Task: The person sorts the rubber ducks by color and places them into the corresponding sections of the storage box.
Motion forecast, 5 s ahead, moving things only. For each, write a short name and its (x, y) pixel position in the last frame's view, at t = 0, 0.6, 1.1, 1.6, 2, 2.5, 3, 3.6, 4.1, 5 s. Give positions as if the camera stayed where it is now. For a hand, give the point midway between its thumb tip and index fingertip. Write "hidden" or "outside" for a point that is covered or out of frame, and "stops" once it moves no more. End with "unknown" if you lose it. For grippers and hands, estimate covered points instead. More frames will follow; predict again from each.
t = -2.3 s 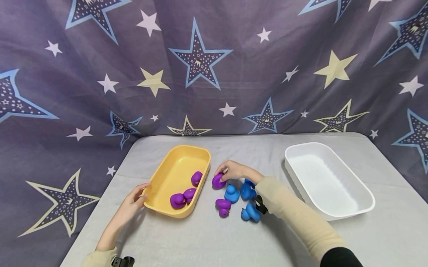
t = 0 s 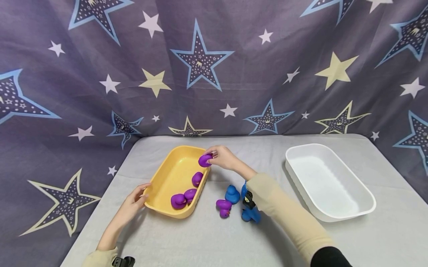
purple rubber duck: (205, 161) (203, 160) (203, 163) (188, 161) stops
right hand: (202, 158) (199, 158) (199, 156) (202, 160) (204, 167) (207, 177) (211, 187) (216, 199) (219, 206) (218, 211)

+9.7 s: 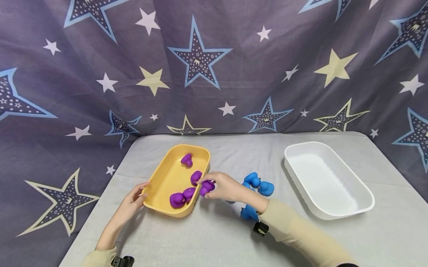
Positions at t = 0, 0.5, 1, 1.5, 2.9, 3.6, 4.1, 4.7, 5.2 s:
purple rubber duck: (207, 188) (198, 183) (192, 181) (187, 180) stops
left hand: (145, 188) (145, 188) (145, 188) (145, 188) (145, 188) (145, 189) (146, 184) (159, 175) (189, 175)
right hand: (198, 189) (190, 184) (183, 181) (178, 180) (178, 175) (193, 177) (209, 174) (236, 170) (263, 166)

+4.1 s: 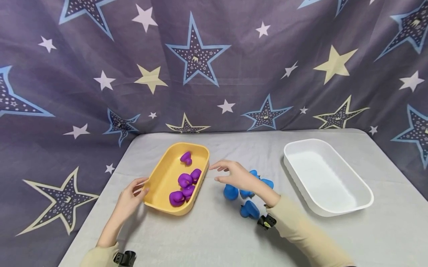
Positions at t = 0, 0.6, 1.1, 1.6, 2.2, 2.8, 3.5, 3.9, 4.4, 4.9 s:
left hand: (145, 182) (158, 174) (188, 174) (214, 181) (235, 192) (244, 202) (248, 208) (248, 209) stops
right hand: (208, 173) (236, 168) (262, 164) (294, 162) (327, 165) (346, 169) (352, 174) stops

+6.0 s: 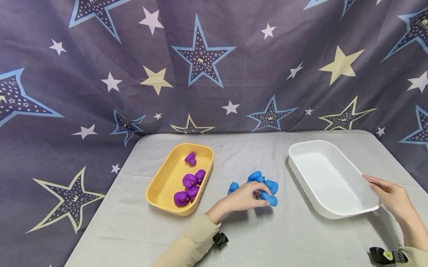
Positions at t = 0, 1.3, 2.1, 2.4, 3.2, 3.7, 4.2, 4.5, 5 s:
blue rubber duck: (268, 199) (283, 181) (297, 168) (301, 165) (308, 162) (335, 206) stops
left hand: (265, 200) (280, 180) (294, 168) (298, 166) (305, 162) (302, 161) (292, 167) (288, 171) (279, 175)

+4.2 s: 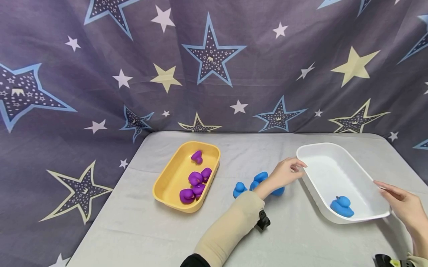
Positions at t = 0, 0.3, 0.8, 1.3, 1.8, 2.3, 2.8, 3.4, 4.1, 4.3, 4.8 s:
left hand: (300, 169) (296, 172) (286, 176) (273, 178) (258, 178) (247, 183) (241, 185) stops

